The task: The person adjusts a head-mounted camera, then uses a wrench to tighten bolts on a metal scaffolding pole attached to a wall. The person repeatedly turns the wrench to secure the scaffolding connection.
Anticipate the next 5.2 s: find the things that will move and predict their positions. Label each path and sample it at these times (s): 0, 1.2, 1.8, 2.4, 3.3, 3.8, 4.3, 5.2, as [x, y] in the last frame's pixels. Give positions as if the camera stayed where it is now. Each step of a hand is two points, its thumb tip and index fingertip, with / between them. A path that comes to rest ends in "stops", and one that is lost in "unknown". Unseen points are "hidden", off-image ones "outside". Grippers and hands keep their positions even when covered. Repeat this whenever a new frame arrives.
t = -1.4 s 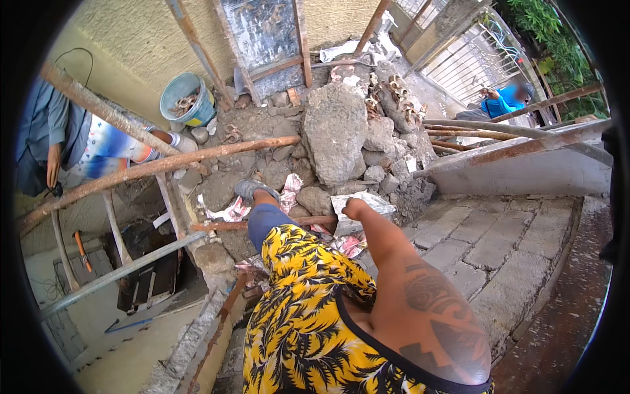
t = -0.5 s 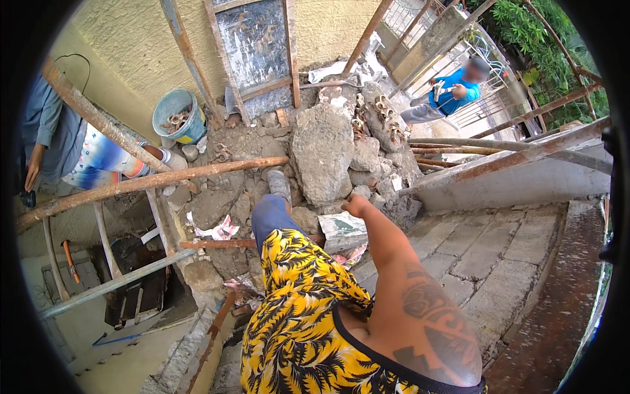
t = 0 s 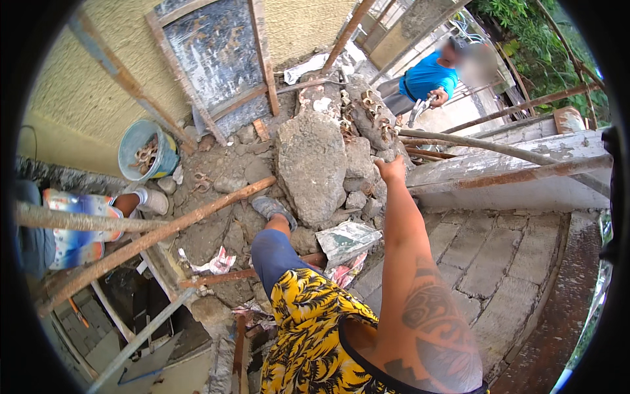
claw hammer: [417, 110] [260, 215] outside outside hidden hidden hidden hidden
right hand: [376, 162]/[400, 156] [282, 201]/[275, 206] outside/[190, 389] outside unknown

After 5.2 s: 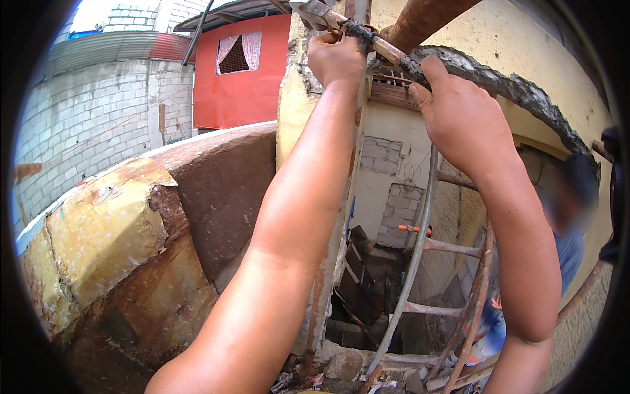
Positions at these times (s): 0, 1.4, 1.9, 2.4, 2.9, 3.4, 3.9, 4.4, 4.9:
claw hammer: [370, 39] outside outside hidden outside outside hidden hidden hidden
silver combination wrench: hidden hidden hidden hidden hidden outside [396, 366] [303, 163] [303, 91]
right hand: [423, 89]/[434, 79] outside outside unknown

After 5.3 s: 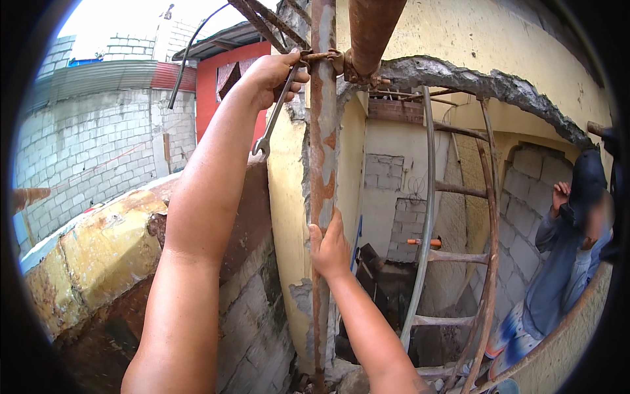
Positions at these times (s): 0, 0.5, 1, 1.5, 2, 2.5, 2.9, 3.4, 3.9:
silver combination wrench: [279, 106] [304, 104] [304, 73] [302, 73] [304, 85] [262, 67] [238, 118] [244, 63] [253, 64]
left hand: [298, 52]/[303, 66] [312, 84]/[309, 64] [311, 83]/[308, 76] [306, 77]/[299, 67] [315, 98]/[307, 87] [302, 89]/[291, 84] [257, 85]/[251, 91] [263, 65]/[244, 70] [270, 63]/[250, 69]
right hand: [312, 227]/[336, 208] [312, 228]/[338, 208] [312, 226]/[338, 207] [311, 226]/[337, 206] [311, 225]/[338, 205] [302, 228]/[327, 207] [297, 236]/[318, 212] stops

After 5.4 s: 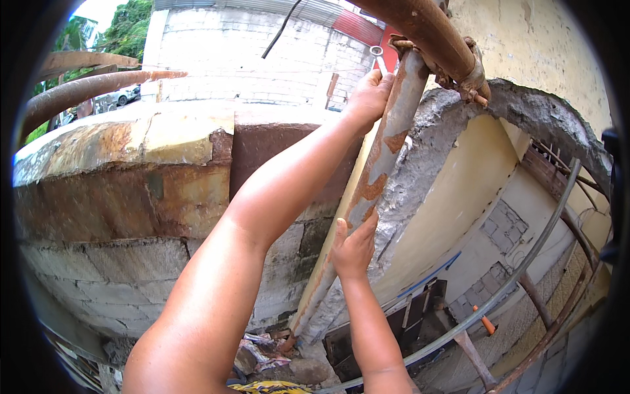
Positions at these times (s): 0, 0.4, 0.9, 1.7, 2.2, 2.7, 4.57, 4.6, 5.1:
silver combination wrench: [381, 69] [357, 55] [371, 35] [396, 72] [353, 63] [372, 35] [376, 40] [376, 40] [371, 80]
left hand: [390, 75]/[394, 78] [365, 56]/[357, 51] [370, 44]/[356, 42] [402, 85]/[392, 81] [364, 56]/[363, 65] [376, 38]/[357, 36] [383, 46]/[364, 46] [384, 45]/[363, 43] [385, 65]/[394, 64]

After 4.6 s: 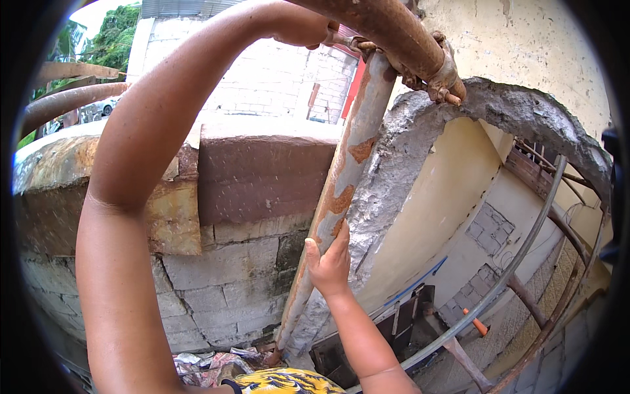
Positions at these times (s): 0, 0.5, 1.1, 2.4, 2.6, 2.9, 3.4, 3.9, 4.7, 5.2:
silver combination wrench: [335, 39] [330, 82] [356, 69] [362, 93] [317, 82] [331, 39] [340, 38] [320, 78] [362, 63] [326, 91]
left hand: [342, 43]/[322, 44] [344, 64]/[355, 63] [360, 65]/[355, 61] [360, 65]/[366, 59] [328, 67]/[328, 69] [327, 37]/[323, 41] [337, 24]/[341, 23] [347, 57]/[348, 62] [365, 68]/[374, 60] [334, 90]/[328, 86]

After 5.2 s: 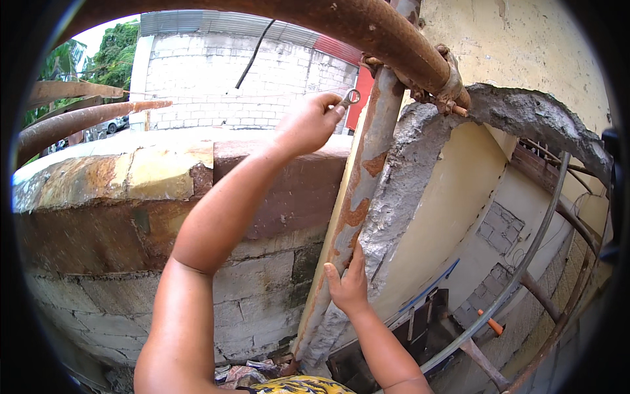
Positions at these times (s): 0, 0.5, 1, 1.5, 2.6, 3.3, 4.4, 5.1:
silver combination wrench: [337, 110] [356, 52] [345, 53] [364, 79] [347, 56] [348, 68] [365, 84] [339, 68]
left hand: [345, 109]/[338, 105] [370, 48]/[365, 45] [340, 49]/[335, 51] [360, 73]/[379, 71] [348, 52]/[337, 51] [346, 67]/[346, 70] [366, 89]/[364, 89] [345, 71]/[333, 80]

